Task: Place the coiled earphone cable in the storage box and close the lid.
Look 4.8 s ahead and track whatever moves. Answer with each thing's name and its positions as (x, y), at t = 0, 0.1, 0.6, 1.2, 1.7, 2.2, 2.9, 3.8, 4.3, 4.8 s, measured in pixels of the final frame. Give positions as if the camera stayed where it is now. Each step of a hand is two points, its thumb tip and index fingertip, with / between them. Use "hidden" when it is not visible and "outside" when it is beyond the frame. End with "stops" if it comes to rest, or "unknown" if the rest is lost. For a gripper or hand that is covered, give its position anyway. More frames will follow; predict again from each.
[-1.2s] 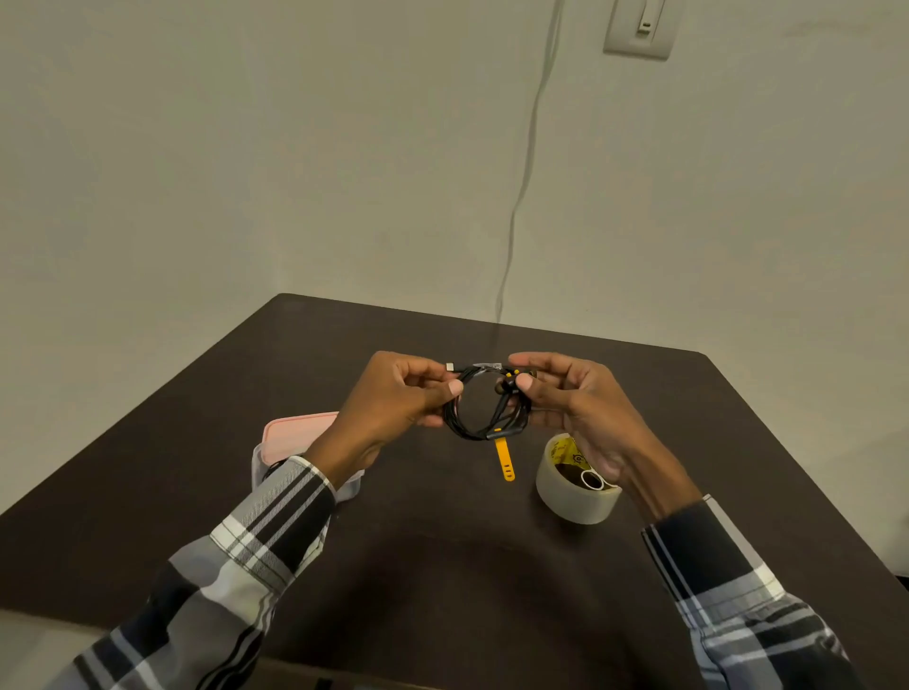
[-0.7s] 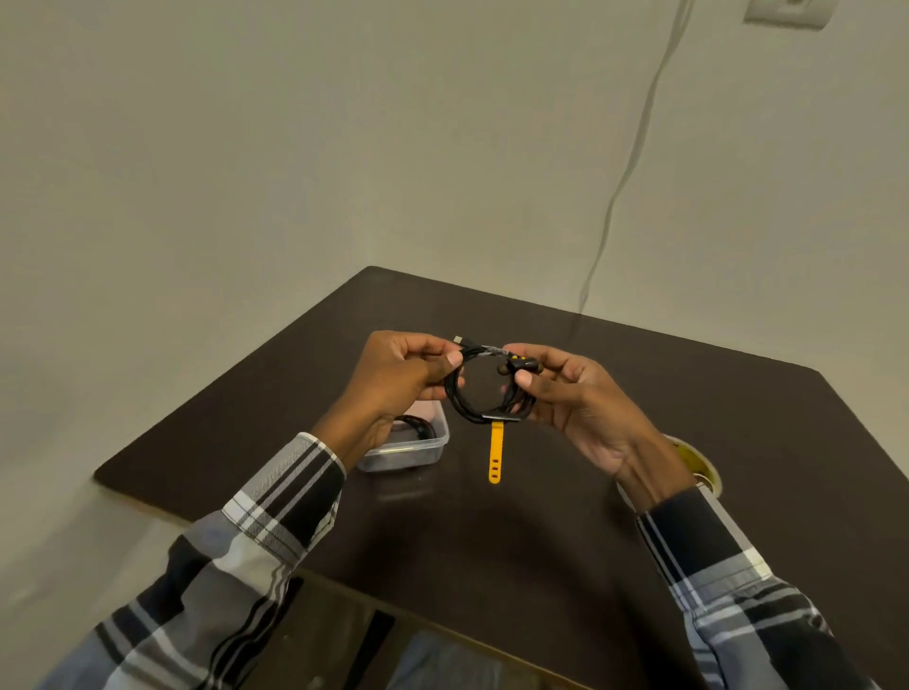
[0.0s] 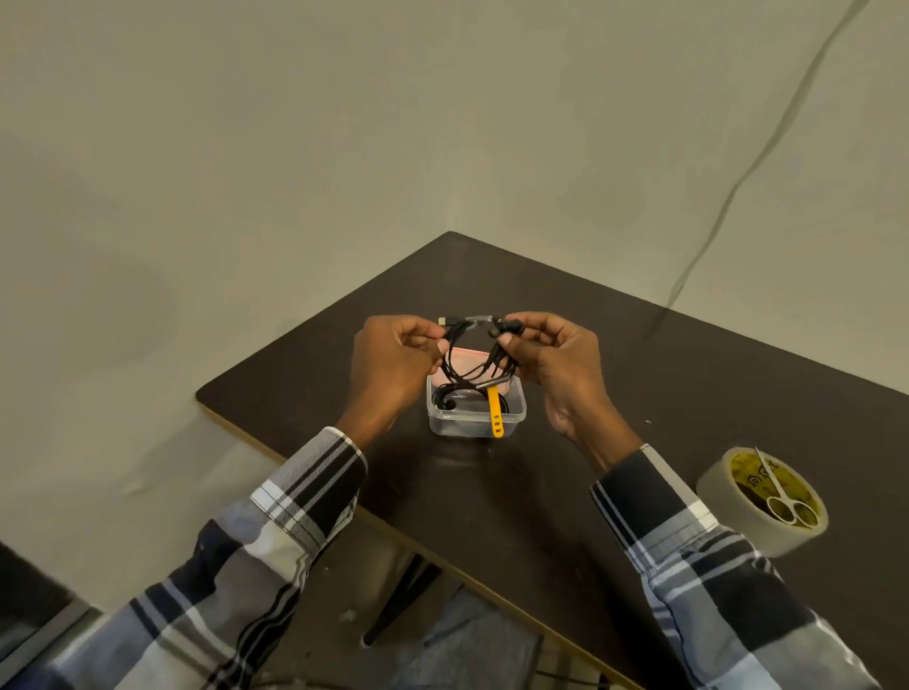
coiled black earphone cable with orange tie: (479, 354) (480, 335) (477, 374) (486, 398) (486, 403) (484, 405) (483, 407) (483, 407) hidden hidden
pink plastic lid: (470, 367) (470, 367) (470, 367) (470, 367) (470, 367) (470, 367) (470, 367) (485, 366) (485, 390) (486, 395)
left hand: (441, 342)/(442, 331) (443, 328)/(445, 318) (442, 359)/(443, 351) (453, 382)/(454, 384) (464, 378)/(472, 358) (468, 386)/(476, 374) (434, 348)/(432, 360) (438, 349)/(432, 335) (443, 377)/(440, 358) (446, 386)/(443, 366)
right hand: (500, 344)/(505, 324) (505, 325)/(510, 304) (503, 360)/(507, 342) (506, 390)/(497, 379) (509, 407)/(496, 376) (501, 393)/(497, 374) (523, 366)/(525, 374) (528, 373)/(531, 365) (529, 396)/(535, 385) (533, 402)/(530, 387)

